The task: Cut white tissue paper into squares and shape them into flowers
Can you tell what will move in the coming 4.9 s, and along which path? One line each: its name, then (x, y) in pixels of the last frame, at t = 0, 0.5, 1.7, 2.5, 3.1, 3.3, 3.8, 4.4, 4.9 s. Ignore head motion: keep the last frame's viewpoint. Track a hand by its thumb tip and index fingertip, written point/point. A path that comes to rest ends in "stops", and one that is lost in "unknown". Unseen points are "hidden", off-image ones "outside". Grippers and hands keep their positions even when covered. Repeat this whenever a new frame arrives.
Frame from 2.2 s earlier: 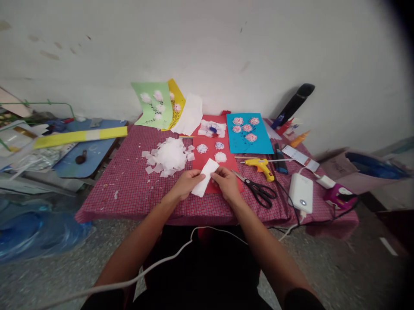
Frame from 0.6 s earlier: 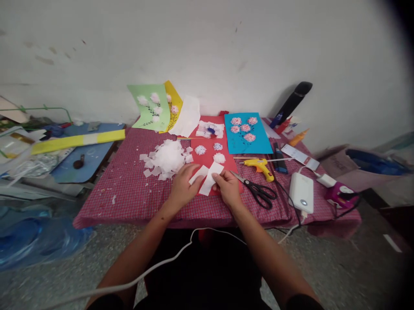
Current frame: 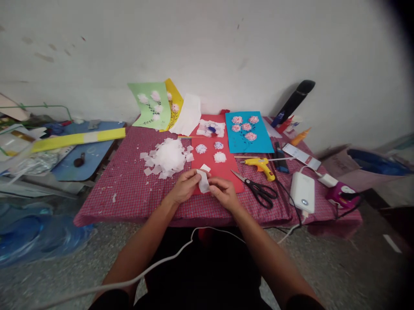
black-handled scissors: (256, 189) (256, 189) (249, 185) (231, 203) (220, 213) stops
white tissue paper strip: (203, 181) (203, 182) (196, 182) (194, 175) (189, 173) stops
left hand: (201, 175)/(207, 175) (203, 178)/(201, 176) (201, 178)/(198, 179) (201, 178)/(197, 167) (194, 172)/(191, 166) (193, 171)/(190, 165) (192, 170)/(189, 164) (192, 170)/(189, 165) (196, 174)/(191, 163)
right hand: (209, 187)/(205, 186) (206, 185)/(208, 189) (249, 195)/(247, 188) (238, 221)/(227, 207) (230, 238)/(212, 212) (233, 229)/(211, 212) (232, 227)/(212, 212) stops

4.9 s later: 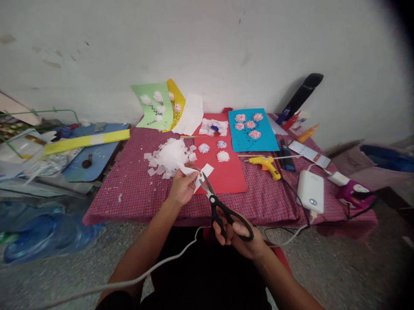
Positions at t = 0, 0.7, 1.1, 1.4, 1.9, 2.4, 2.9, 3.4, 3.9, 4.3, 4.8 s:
white tissue paper strip: (191, 173) (196, 177) (202, 179) (202, 180) (205, 180) (206, 182) (205, 181) (201, 178) stops
left hand: (198, 174)/(193, 163) (205, 189)/(203, 165) (206, 187)/(205, 177) (203, 180)/(203, 178) (209, 187)/(210, 184) (207, 181)/(206, 178) (207, 182)/(205, 176) (207, 184)/(206, 175) stops
right hand: (234, 225)/(215, 212) (241, 227)/(219, 213) (236, 226)/(217, 211) (236, 224)/(217, 210) (239, 222)/(218, 209) (238, 224)/(218, 210) (237, 225)/(218, 211) (243, 222)/(220, 210) (239, 223)/(220, 210) (242, 223)/(220, 212) (242, 221)/(221, 212)

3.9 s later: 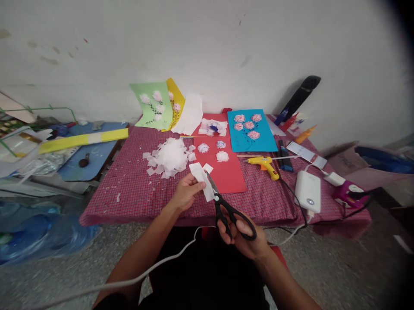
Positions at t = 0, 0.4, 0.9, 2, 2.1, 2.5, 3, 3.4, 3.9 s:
white tissue paper strip: (202, 179) (202, 178) (201, 180) (203, 184) (203, 184) (201, 185) (203, 188) (207, 188) (208, 187)
left hand: (206, 184)/(206, 174) (206, 185)/(206, 174) (206, 186)/(206, 175) (200, 177)/(203, 177) (200, 176)/(203, 176) (198, 175)/(203, 176) (202, 177)/(205, 178) (202, 179)/(207, 182) (205, 181)/(208, 185)

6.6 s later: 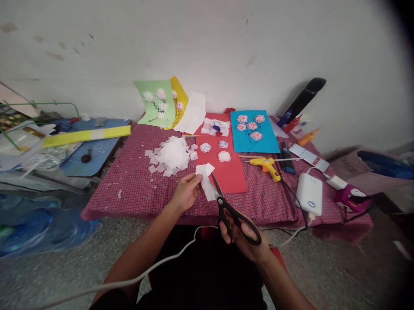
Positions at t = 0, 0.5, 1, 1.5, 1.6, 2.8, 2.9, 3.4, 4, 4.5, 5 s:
left hand: (203, 176)/(203, 177) (204, 178)/(204, 179) (207, 182)/(206, 175) (208, 185)/(207, 174) (208, 185)/(207, 174) (210, 185)/(209, 176) (210, 186)/(209, 177) (211, 188)/(211, 178) (212, 189)/(211, 179) (206, 181)/(208, 179) (206, 177)/(208, 178)

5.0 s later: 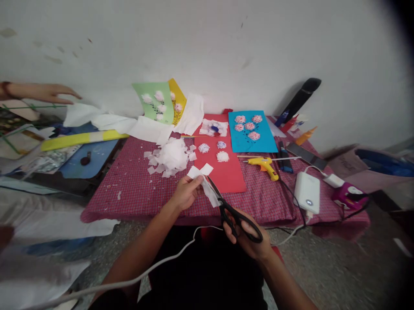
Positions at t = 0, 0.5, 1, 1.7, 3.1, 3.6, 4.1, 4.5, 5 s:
black-handled scissors: (230, 213) (230, 212) (230, 212) (231, 212) (228, 213) (232, 218) (233, 199) (230, 170) (224, 168)
white tissue paper strip: (205, 185) (207, 188) (205, 186) (206, 187) (204, 186) (196, 177) (198, 166) (205, 157) (202, 154)
left hand: (204, 177)/(206, 178) (206, 181)/(207, 181) (203, 177)/(205, 179) (206, 182)/(205, 185) (205, 182)/(204, 186) (194, 173)/(192, 178) (194, 176)/(201, 166) (197, 161)/(206, 156) (201, 158)/(201, 152)
right hand: (242, 222)/(225, 211) (242, 222)/(226, 211) (242, 223)/(225, 211) (243, 220)/(226, 210) (235, 224)/(223, 213) (246, 230)/(227, 214) (242, 209)/(228, 199) (231, 179)/(225, 170) (221, 179)/(221, 170)

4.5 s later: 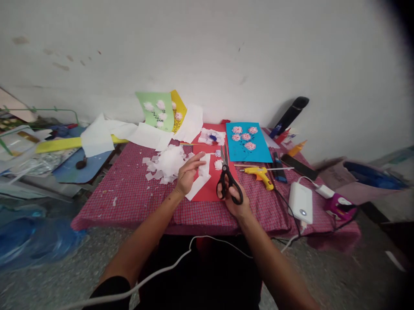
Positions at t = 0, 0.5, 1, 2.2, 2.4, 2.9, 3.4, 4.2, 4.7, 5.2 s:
black-handled scissors: (228, 178) (223, 176) (218, 165) (222, 159) (222, 159) (220, 160) stops
left hand: (197, 169)/(205, 164) (200, 166)/(200, 160) (201, 163)/(200, 156) (199, 162)/(197, 157) (199, 162)/(198, 157) (207, 168)/(208, 164) (208, 168)/(207, 163) (208, 170)/(210, 166) (206, 168)/(206, 162) (210, 169)/(209, 166)
right hand: (229, 187)/(223, 179) (220, 187)/(219, 178) (213, 171)/(217, 158) (220, 172)/(218, 161) (219, 171)/(219, 158) (211, 170)/(217, 159) (215, 170)/(219, 160) (216, 172)/(216, 161) (220, 173)/(218, 162) (216, 173)/(216, 161)

